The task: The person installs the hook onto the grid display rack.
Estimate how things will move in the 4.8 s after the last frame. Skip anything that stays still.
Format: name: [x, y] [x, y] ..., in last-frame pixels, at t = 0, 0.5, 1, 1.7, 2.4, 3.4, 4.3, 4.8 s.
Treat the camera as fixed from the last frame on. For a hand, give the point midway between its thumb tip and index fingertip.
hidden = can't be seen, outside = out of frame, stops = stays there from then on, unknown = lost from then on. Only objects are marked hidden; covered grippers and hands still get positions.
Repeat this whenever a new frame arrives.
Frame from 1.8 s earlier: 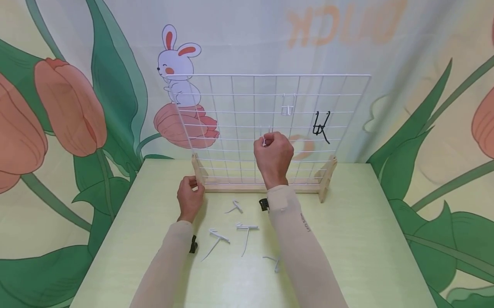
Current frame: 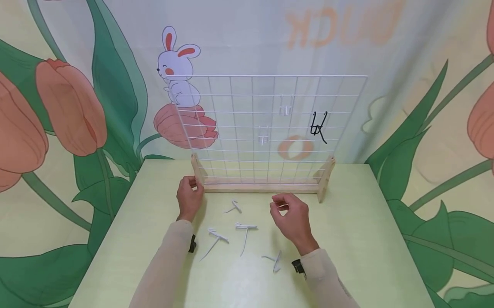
short white metal hook: [275, 261] [275, 261] [275, 261] [276, 261] [271, 259] [274, 237] [281, 243] [281, 242]
right hand: [270, 198] [277, 224] [282, 244] [279, 244] [273, 240] [271, 230] [282, 243] [285, 236]

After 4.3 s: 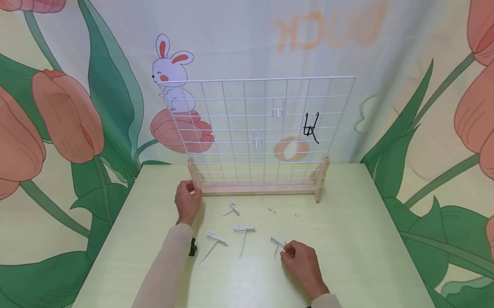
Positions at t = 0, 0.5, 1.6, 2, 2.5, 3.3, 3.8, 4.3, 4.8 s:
short white metal hook: [278, 244] [278, 243] [278, 241] [278, 240] [278, 241] [278, 239] [277, 239] [275, 236] [274, 223]
right hand: [280, 244] [282, 237] [279, 231] [279, 234] [280, 234] [278, 234] [278, 234] [276, 229] [275, 219]

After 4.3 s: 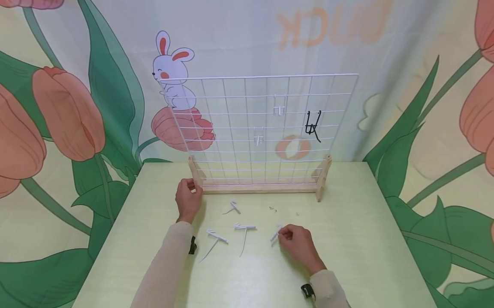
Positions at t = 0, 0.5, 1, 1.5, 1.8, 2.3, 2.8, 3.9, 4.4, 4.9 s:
short white metal hook: [276, 234] [276, 222] [274, 202] [267, 180] [262, 172] [252, 145] [246, 131] [243, 121] [243, 125] [242, 126]
right hand: [277, 228] [276, 217] [274, 197] [264, 180] [260, 168] [251, 148] [244, 134] [238, 123] [235, 127] [236, 128]

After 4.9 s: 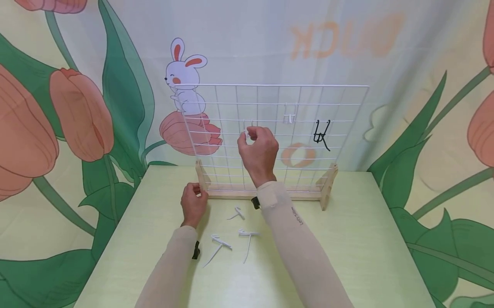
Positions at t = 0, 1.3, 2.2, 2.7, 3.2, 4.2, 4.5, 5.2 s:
left hand: [206, 185] [205, 179] stops
right hand: [245, 133] [263, 181] [267, 208] [260, 219] [255, 229] [250, 232] stops

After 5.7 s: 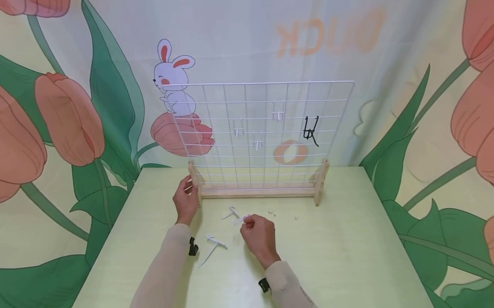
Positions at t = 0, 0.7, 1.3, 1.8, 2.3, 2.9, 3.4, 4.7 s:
long white metal hook: [242, 220] [231, 200] [222, 177] [218, 158] [219, 148] [220, 147] [223, 149] [227, 153]
right hand: [244, 218] [237, 199] [227, 177] [222, 161] [221, 150] [223, 150] [225, 152] [226, 158]

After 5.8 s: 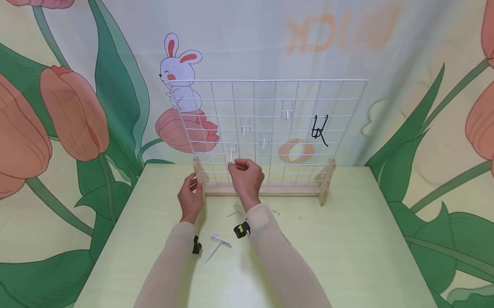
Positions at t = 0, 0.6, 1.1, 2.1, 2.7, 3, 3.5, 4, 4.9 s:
right hand: [233, 162] [234, 182] [226, 213] [228, 234] [228, 228] [229, 227] [228, 234] [226, 238] [227, 239]

